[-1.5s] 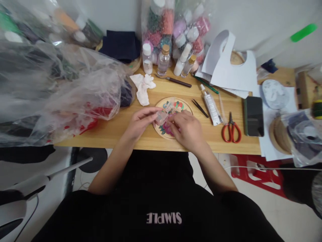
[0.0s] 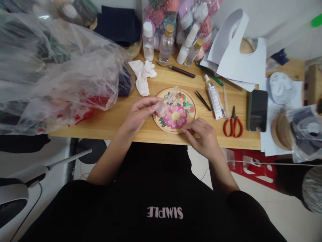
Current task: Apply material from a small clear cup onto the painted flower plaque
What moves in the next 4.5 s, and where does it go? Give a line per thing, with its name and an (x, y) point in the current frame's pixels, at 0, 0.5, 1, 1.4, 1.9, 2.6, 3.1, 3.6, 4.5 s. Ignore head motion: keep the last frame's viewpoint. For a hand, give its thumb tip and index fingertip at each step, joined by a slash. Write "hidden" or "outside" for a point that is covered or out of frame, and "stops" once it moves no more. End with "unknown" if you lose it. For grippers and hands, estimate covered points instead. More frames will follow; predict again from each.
thin applicator stick: (182, 129) (169, 115) (179, 120) (181, 133) (181, 132) (170, 112) (167, 115) (183, 131) (183, 132)
right hand: (184, 129)/(182, 133) (169, 116)/(168, 120) (180, 121)/(180, 126) (184, 133)/(183, 136) (184, 134)/(183, 136) (171, 113)/(169, 117) (169, 116)/(170, 120) (186, 132)/(184, 135) (186, 132)/(185, 135)

